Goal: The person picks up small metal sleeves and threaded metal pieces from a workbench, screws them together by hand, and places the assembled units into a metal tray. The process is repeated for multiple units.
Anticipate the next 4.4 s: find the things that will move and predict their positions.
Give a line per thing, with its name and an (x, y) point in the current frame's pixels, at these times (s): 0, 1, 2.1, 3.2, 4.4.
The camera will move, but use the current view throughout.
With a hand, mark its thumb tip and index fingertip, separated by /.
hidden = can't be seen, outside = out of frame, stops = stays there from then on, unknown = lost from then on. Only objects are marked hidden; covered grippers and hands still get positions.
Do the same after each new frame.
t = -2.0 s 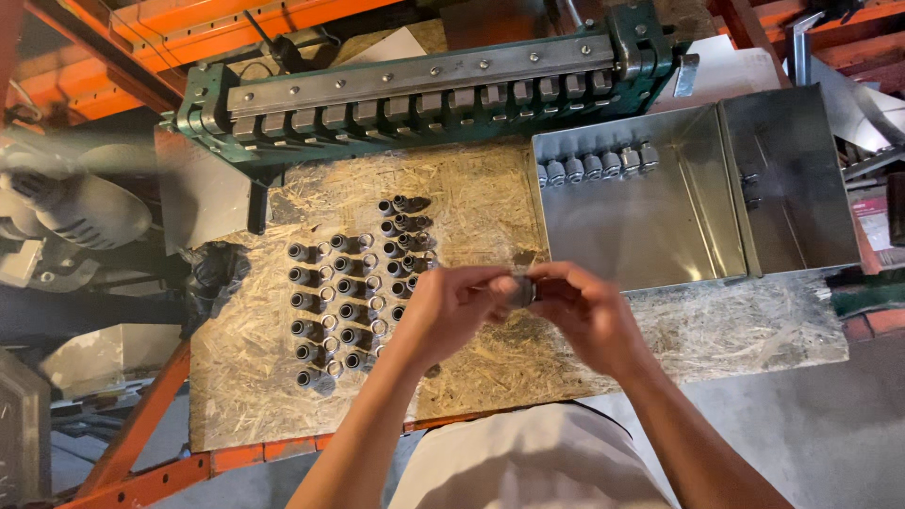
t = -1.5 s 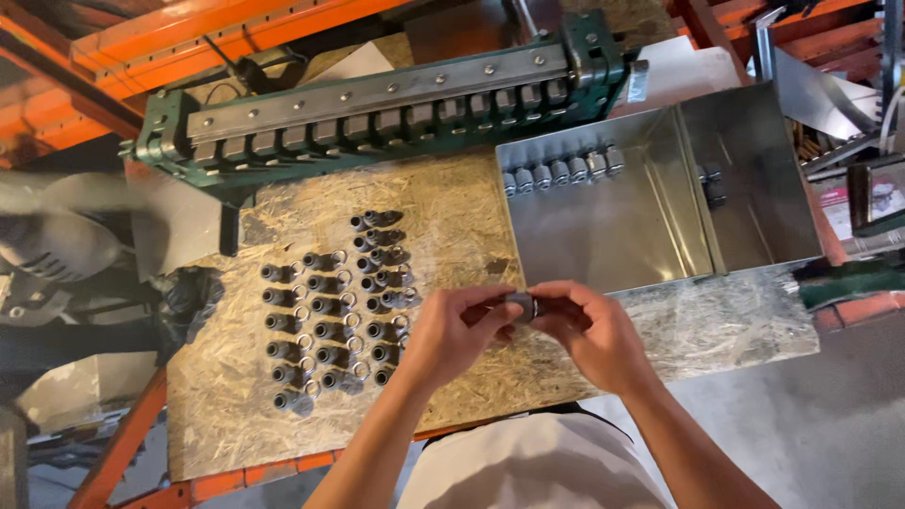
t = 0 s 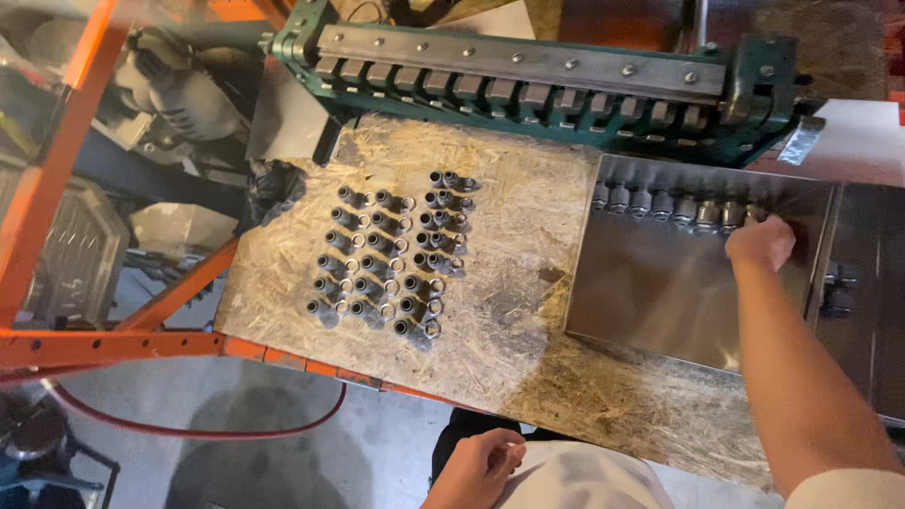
assembled metal fitting: (756, 213) (734, 211) stops
threaded metal piece: (437, 262) (437, 262) (412, 248) (425, 243) (427, 252)
thin metal ring: (455, 266) (455, 266) (476, 262) (429, 246) (426, 256)
left hand: (520, 448)/(522, 455) (434, 288)/(430, 286) (419, 252)/(413, 238) (426, 246)/(438, 232) (416, 262)/(429, 238)
right hand: (747, 221)/(763, 224) (488, 301)/(496, 288) (478, 281)/(476, 272) (444, 265)/(445, 234) (443, 256)/(443, 252)

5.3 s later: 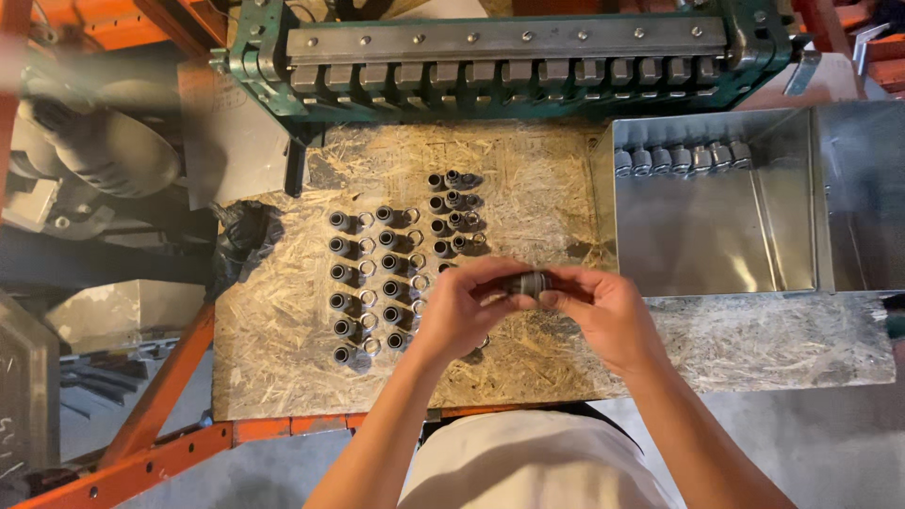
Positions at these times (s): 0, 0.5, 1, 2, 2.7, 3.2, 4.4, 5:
threaded metal piece: (527, 284) (536, 327) (559, 311) (541, 302) (557, 294) (556, 296) (575, 317) (576, 312)
small metal sleeve: (445, 269) (445, 269) (466, 277) (522, 299) (540, 299) (539, 300) (563, 320) (565, 309)
left hand: (535, 300)/(531, 266) (490, 299)/(491, 283) (449, 267)/(435, 275) (528, 296)/(526, 283) (540, 318)/(551, 280) (534, 299)/(526, 266) (571, 331)/(585, 299) (565, 323)/(562, 294)
right hand: (543, 295)/(543, 272) (545, 328)/(538, 318) (563, 317)/(561, 301) (544, 315)/(545, 281) (555, 309)/(552, 282) (561, 311)/(566, 275) (571, 322)/(566, 302) (573, 329)/(574, 296)

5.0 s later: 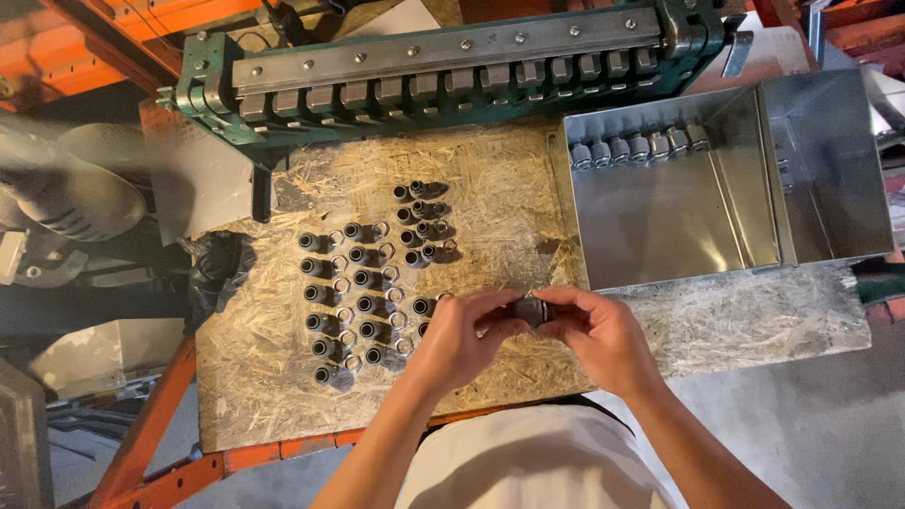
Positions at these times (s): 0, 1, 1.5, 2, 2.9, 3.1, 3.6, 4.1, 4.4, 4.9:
threaded metal piece: (539, 311) (562, 195) hidden hidden hidden hidden hidden hidden hidden hidden
small metal sleeve: (523, 311) (560, 189) hidden hidden hidden hidden hidden hidden hidden hidden
thin metal ring: (448, 247) (448, 247) (448, 247) (449, 245) (449, 253) (452, 254) (453, 262) (458, 265) stops
left hand: (526, 324)/(522, 295) (528, 346)/(529, 348) (448, 317)/(450, 318) (435, 261)/(433, 247) (431, 254)/(424, 242) (440, 258)/(434, 244) (448, 272)/(442, 255) (451, 286)/(444, 253) stops
right hand: (540, 328)/(538, 295) (556, 185)/(567, 194) (607, 216)/(611, 216) (465, 249)/(451, 233) (456, 272)/(456, 250) (459, 276)/(455, 247) (459, 283)/(452, 260) (458, 248)/(456, 266) (462, 264)/(456, 255) (479, 246)/(463, 237)

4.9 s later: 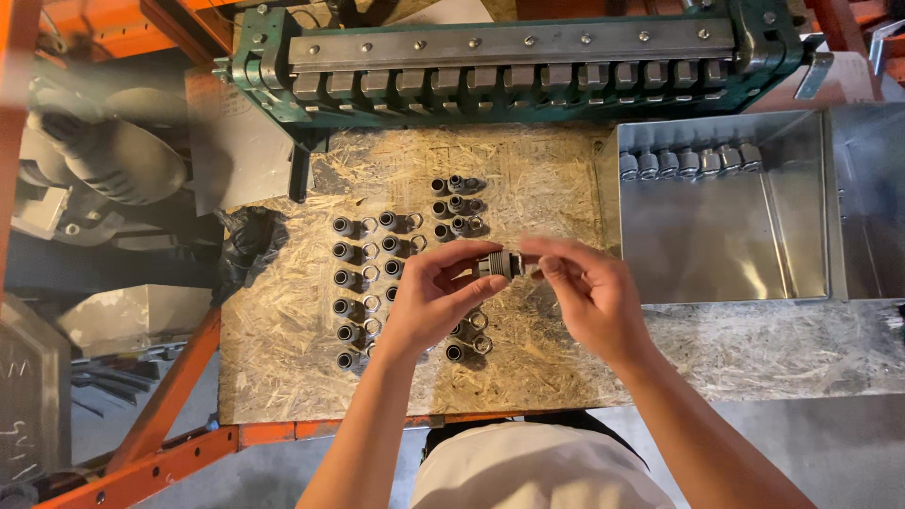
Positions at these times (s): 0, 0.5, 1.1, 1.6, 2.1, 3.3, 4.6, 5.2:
threaded metal piece: (499, 264) (499, 264) (511, 312) (536, 309) (546, 284) (555, 307) (580, 337) (580, 323)
small metal sleeve: (447, 255) (447, 255) (447, 255) (439, 254) (505, 277) (536, 301) (560, 332) (564, 323)
left hand: (501, 285)/(495, 251) (499, 285)/(495, 252) (518, 328)/(520, 296) (457, 261)/(447, 256) (506, 284)/(504, 256) (529, 301)/(532, 280) (564, 335)/(563, 307) (565, 333)/(572, 298)
right hand: (539, 255)/(521, 244) (555, 251)/(534, 238) (526, 317)/(524, 304) (547, 316)/(545, 304) (549, 299)/(557, 271) (546, 319)/(558, 285) (577, 343)/(581, 305) (575, 328)/(573, 299)

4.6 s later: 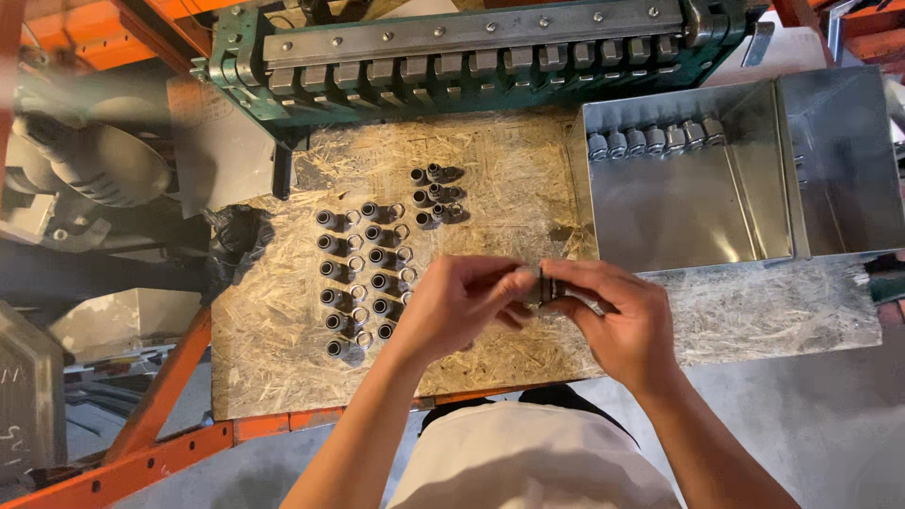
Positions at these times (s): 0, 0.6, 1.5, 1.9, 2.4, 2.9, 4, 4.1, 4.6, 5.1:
threaded metal piece: (544, 286) (549, 277) (630, 207) (608, 178) (598, 171) stops
small metal sleeve: (527, 284) (534, 280) (623, 203) (605, 173) (597, 164) stops
threaded metal piece: (440, 212) (440, 212) (440, 212) (440, 212) (440, 212) (437, 213) (450, 221) (457, 223) (479, 239) (470, 240)
thin metal ring: (455, 211) (455, 211) (455, 211) (455, 211) (455, 211) (459, 208) (472, 222) (478, 223) (496, 235) (491, 235)
left hand: (534, 291)/(534, 269) (537, 294)/(543, 261) (558, 266)/(547, 261) (527, 313)/(528, 315) (498, 320)/(499, 324) (440, 225)/(428, 211) (452, 230)/(448, 214) (460, 232)/(456, 215) (480, 233)/(482, 226) (477, 264)/(472, 223)
right hand: (550, 304)/(551, 266) (551, 294)/(549, 267) (598, 222)/(602, 213) (596, 178)/(604, 185) (620, 173)/(620, 180) (471, 219)/(462, 200) (475, 238)/(472, 211) (481, 243)/(478, 212) (500, 254)/(490, 217) (498, 259)/(492, 223)

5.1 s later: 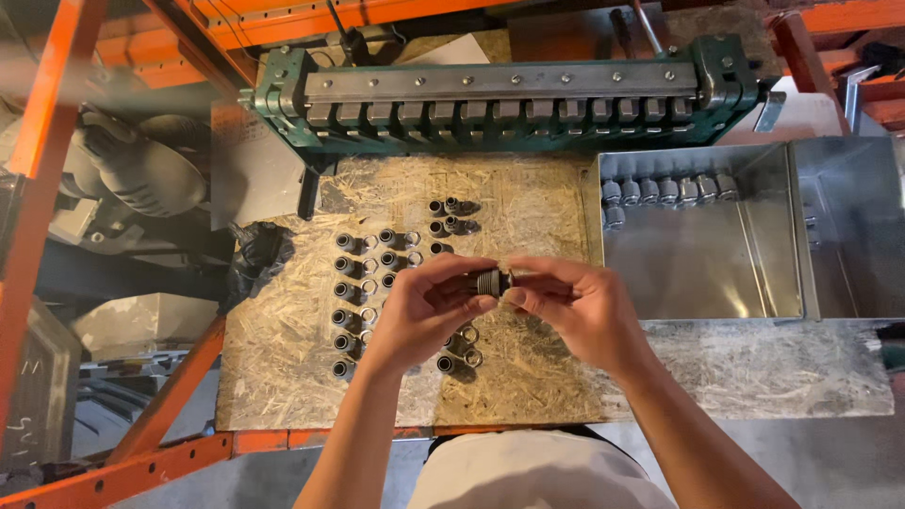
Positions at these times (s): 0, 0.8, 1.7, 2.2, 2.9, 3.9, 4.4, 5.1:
threaded metal piece: (489, 283) (487, 286) (486, 287) (488, 289) (484, 285) (508, 314) (528, 341) (532, 301)
left hand: (494, 306)/(492, 266) (493, 307)/(491, 266) (494, 308)/(492, 266) (501, 310)/(500, 270) (493, 305)/(490, 267) (519, 331)/(520, 297) (528, 345)/(541, 326) (454, 265)/(445, 251)
right hand: (514, 303)/(510, 267) (520, 278)/(514, 297) (510, 298)/(502, 282) (517, 295)/(506, 278) (501, 353)/(533, 247) (522, 310)/(520, 301) (542, 337)/(533, 333) (550, 307)/(543, 300)

